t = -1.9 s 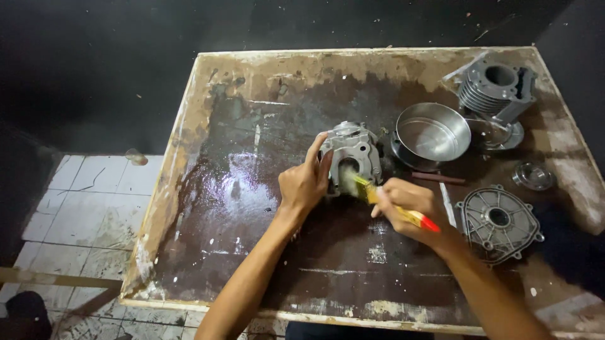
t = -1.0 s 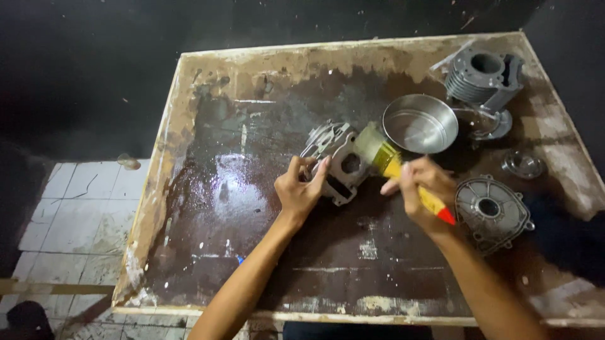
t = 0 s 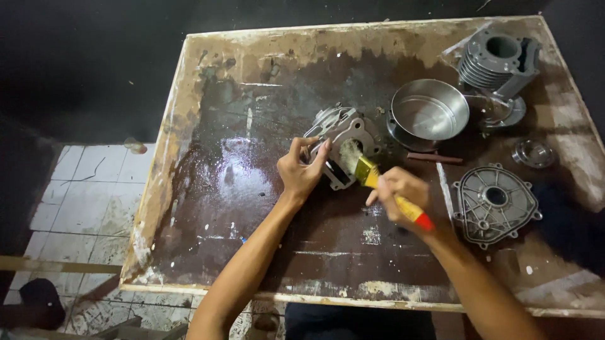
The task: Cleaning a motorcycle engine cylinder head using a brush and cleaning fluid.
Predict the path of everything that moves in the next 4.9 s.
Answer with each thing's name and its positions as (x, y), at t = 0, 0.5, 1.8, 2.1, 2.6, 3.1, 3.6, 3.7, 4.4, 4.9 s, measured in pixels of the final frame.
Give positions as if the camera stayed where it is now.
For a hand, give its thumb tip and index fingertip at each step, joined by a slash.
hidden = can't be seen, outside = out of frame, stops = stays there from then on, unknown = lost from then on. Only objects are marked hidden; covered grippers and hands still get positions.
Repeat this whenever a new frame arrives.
yellow paintbrush with red tip: (383, 186) (398, 173) (364, 182) (365, 182) (400, 169) (413, 162) (410, 161) (394, 178) (419, 159) (402, 170)
left hand: (324, 143)/(313, 141) (323, 142)/(312, 141) (310, 137)/(312, 135) (312, 136)/(312, 134) (318, 136)/(312, 133) stops
right hand: (381, 181)/(379, 195) (398, 167)/(406, 173) (358, 184)/(364, 185) (360, 183)/(367, 182) (397, 166)/(404, 168) (413, 162)/(421, 162) (406, 163)/(409, 168) (390, 177)/(392, 182) (420, 155)/(427, 159) (399, 166)/(405, 169)

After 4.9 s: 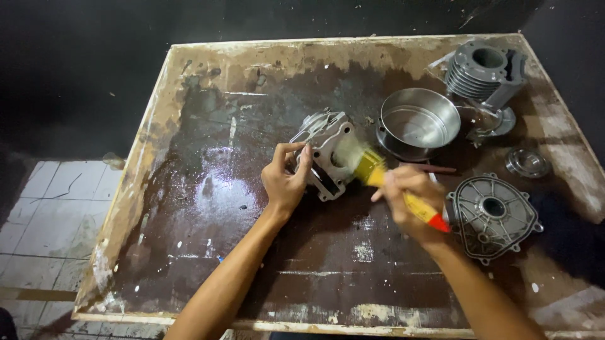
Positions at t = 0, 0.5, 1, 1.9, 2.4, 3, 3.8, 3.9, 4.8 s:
yellow paintbrush with red tip: (390, 185) (389, 185) (387, 188) (400, 176) (378, 183) (373, 171) (402, 177) (385, 196) (405, 178)
right hand: (387, 181)/(394, 184) (386, 179)/(391, 185) (382, 182)/(386, 186) (397, 174)/(404, 173) (376, 178)/(383, 182) (373, 173)/(381, 173) (403, 173)/(407, 179) (378, 195)/(382, 195) (402, 171)/(406, 180)

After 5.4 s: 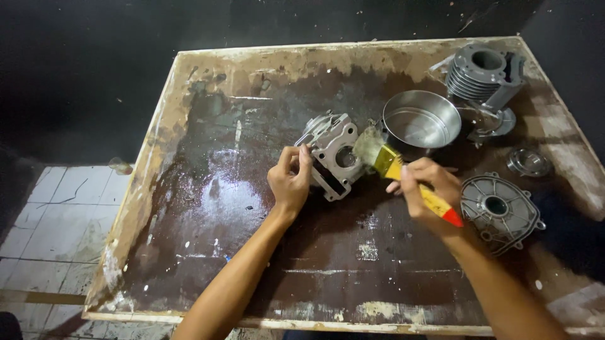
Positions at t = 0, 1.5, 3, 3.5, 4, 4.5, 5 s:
yellow paintbrush with red tip: (406, 178) (390, 191) (405, 172) (400, 173) (386, 186) (377, 189) (384, 178)
right hand: (403, 171)/(409, 177) (384, 188)/(385, 193) (403, 166)/(409, 171) (400, 169)/(404, 176) (381, 185)/(385, 185) (370, 190)/(377, 193) (379, 178)/(385, 183)

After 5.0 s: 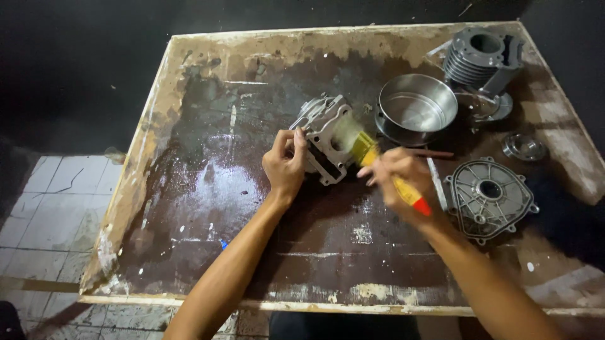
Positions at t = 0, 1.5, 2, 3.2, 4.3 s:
yellow paintbrush with red tip: (380, 165) (371, 174) (363, 173) (369, 172) (382, 164)
right hand: (375, 165)/(381, 170) (366, 175)/(371, 176) (363, 171)/(369, 175) (368, 170)/(377, 175) (375, 165)/(383, 165)

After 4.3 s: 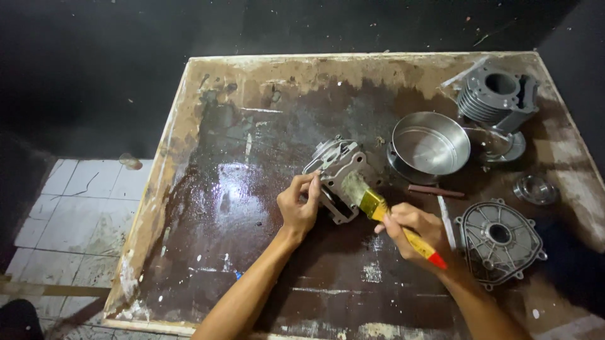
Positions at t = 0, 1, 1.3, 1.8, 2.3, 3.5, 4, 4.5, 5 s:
yellow paintbrush with red tip: (392, 221) (407, 213) (414, 210) (401, 218) (391, 224) (397, 195) (405, 206) (410, 215) (422, 221)
left hand: (315, 179)/(314, 173) (318, 187)/(315, 180) (318, 189)/(316, 181) stops
right hand: (386, 221)/(393, 222) (405, 210)/(415, 211) (412, 208)/(423, 207) (398, 219)/(407, 222) (389, 223)/(400, 223) (392, 190)/(402, 191) (404, 209)/(407, 208) (408, 213)/(408, 213) (416, 217)/(425, 220)

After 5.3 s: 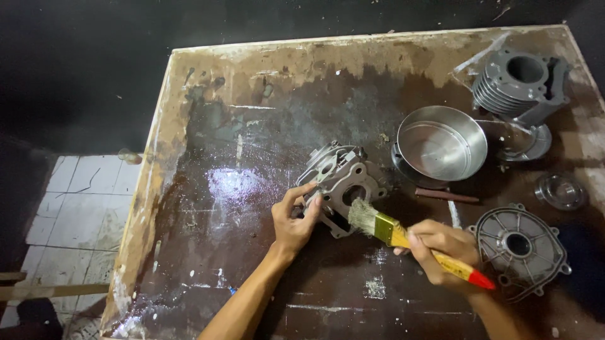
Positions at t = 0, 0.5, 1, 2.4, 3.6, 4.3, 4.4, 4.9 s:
yellow paintbrush with red tip: (416, 246) (435, 226) (429, 232) (419, 234) (453, 224) (419, 229) (424, 235) (410, 238)
right hand: (412, 237)/(420, 245) (433, 221)/(442, 224) (428, 226)/(436, 230) (412, 231)/(424, 232) (452, 218)/(461, 216) (415, 231)/(425, 231) (421, 233)/(430, 232) (404, 235)/(415, 239)

